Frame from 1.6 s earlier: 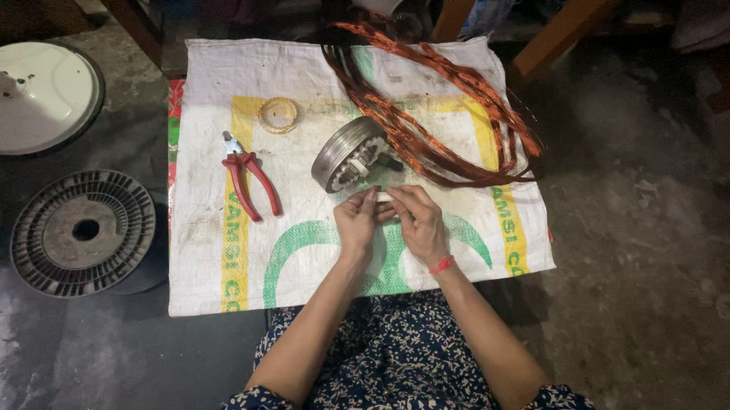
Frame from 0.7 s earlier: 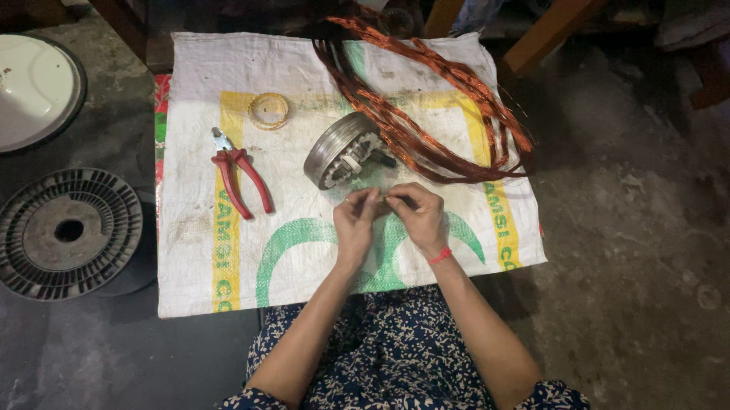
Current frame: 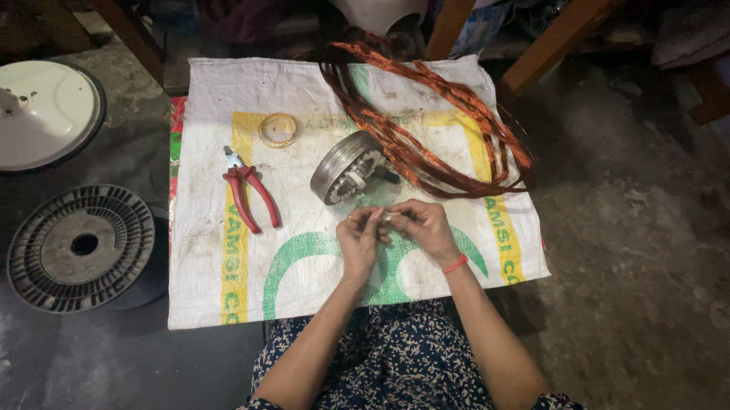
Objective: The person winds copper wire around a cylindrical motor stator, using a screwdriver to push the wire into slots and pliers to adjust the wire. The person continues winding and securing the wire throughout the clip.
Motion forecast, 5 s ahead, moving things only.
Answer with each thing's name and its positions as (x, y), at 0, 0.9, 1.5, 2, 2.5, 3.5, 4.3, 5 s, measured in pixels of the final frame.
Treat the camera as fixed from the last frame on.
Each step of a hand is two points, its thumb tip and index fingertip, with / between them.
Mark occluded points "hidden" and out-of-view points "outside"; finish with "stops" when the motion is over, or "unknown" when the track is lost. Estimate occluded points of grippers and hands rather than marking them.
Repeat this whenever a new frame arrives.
small white insulation strip: (387, 215) (367, 179) (368, 179) (371, 181) (369, 181) hidden hidden hidden
left hand: (379, 211)/(383, 212) (329, 181)/(315, 151) (330, 179)/(313, 149) (333, 179)/(316, 148) (333, 180)/(316, 151) stops
right hand: (395, 219)/(391, 213) (382, 185)/(380, 183) (383, 187)/(383, 191) (382, 189)/(383, 187) (387, 186)/(385, 194) (388, 186)/(383, 192) (383, 196)/(366, 176) (389, 185)/(371, 165)

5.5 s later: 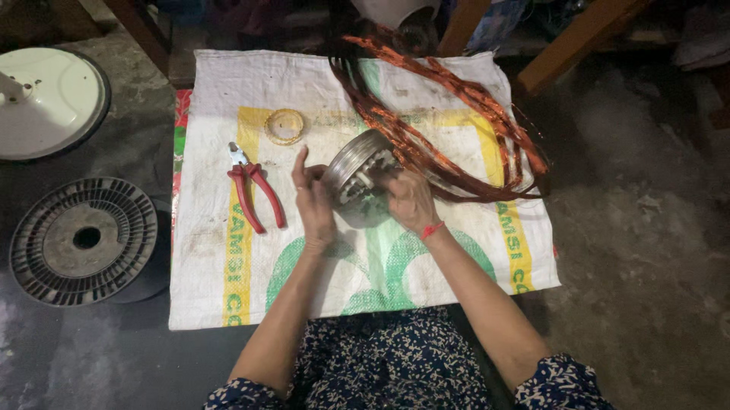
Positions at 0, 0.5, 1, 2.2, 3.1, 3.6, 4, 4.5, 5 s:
left hand: (317, 179)/(303, 152) (339, 164)/(350, 156) (342, 168)/(347, 161) (348, 167)/(351, 162) (351, 164)/(353, 162) (350, 164)/(352, 161) (345, 161)/(349, 158) (349, 157)/(352, 155) (346, 147)/(351, 144)
right hand: (396, 191)/(375, 175) (391, 187)/(374, 174) (386, 181)/(382, 181) (394, 182)/(389, 180) (389, 184)/(382, 179) (390, 189)/(373, 172) (391, 185)/(372, 172) (394, 173)/(390, 170) (552, 162)/(602, 151)

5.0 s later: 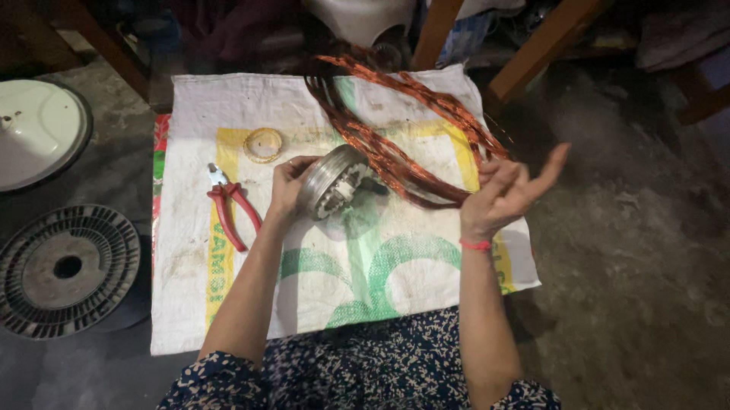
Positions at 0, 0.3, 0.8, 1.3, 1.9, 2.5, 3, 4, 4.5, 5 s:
left hand: (318, 164)/(323, 161) (320, 165)/(327, 168) (304, 159)/(326, 164) (302, 156)/(326, 162) (309, 163)/(329, 171) (307, 161)/(323, 175) (304, 162)/(323, 173) (357, 153)/(353, 145) stops
right hand: (512, 171)/(558, 158) (383, 183)/(380, 179) (361, 202)/(364, 191) (362, 205)/(367, 189) (363, 215)/(360, 188) (364, 202)/(367, 194) (372, 191)/(369, 192) (366, 190)/(356, 183) (366, 191)/(356, 182) (367, 186)/(364, 185)

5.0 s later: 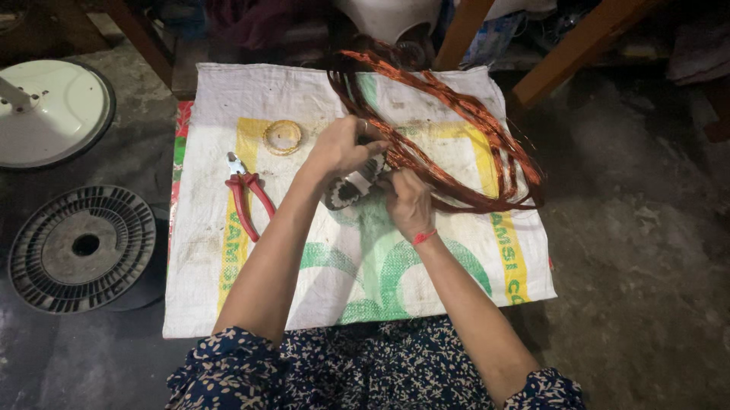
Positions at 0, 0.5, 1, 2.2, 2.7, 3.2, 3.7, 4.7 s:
left hand: (385, 148)/(378, 139) (385, 151)/(383, 144) (385, 152)/(383, 144) (393, 156)/(387, 148) (385, 164)/(389, 153) (386, 166)/(389, 156) (390, 163)/(393, 158) (390, 166)/(392, 162)
right hand: (388, 182)/(386, 180) (380, 180)/(390, 177) (384, 181)/(390, 179) (386, 178)/(392, 174) (380, 178)/(395, 173) (381, 179)/(395, 174) (383, 183)/(397, 151) (382, 183)/(382, 161)

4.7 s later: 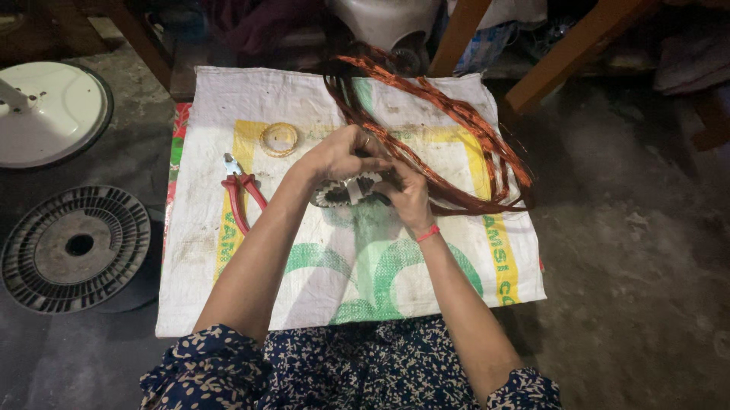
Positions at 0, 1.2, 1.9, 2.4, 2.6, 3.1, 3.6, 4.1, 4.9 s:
left hand: (383, 168)/(385, 164) (382, 169)/(385, 163) (380, 168)/(381, 163) (381, 163)/(387, 155) (379, 159)/(378, 153) (380, 159)/(375, 139) (355, 129)/(345, 150) (361, 136)/(359, 154) (360, 138)/(347, 151)
right hand: (375, 185)/(375, 164) (378, 175)/(379, 171) (375, 173)/(379, 172) (385, 177)/(393, 163) (380, 194)/(384, 180) (362, 203)/(377, 195) (360, 208)/(371, 195) (368, 205)/(374, 193) (373, 213)/(363, 191)

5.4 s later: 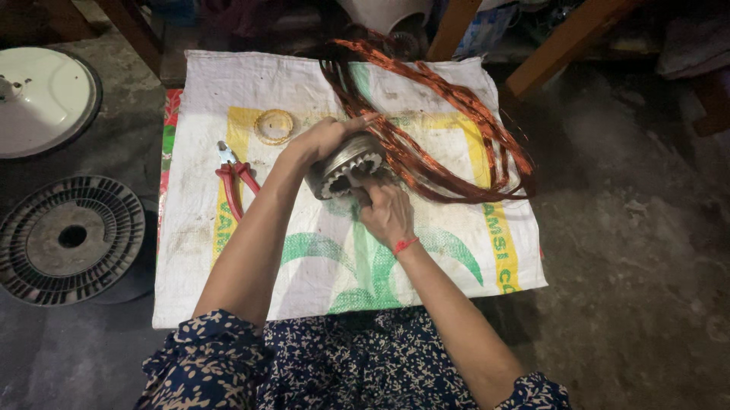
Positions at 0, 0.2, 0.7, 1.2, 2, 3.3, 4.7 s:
cylindrical metal motor stator: (346, 166) (346, 165) (343, 171) (343, 167) (356, 147) (351, 150) (349, 146)
dark-handled screwdriver: hidden hidden hidden hidden (394, 191) (388, 184) (371, 183)
left hand: (367, 120)/(361, 138) (360, 120)/(353, 139) (370, 118)/(355, 116) (343, 118)/(336, 136) (329, 129)/(336, 124) (309, 150)/(326, 166) (336, 158)/(317, 142)
right hand: (370, 202)/(361, 174) (369, 198)/(363, 176) (409, 167)/(407, 163) (388, 192)/(386, 164) (387, 193)/(402, 190) (388, 190)/(391, 179) (377, 196)/(378, 181)

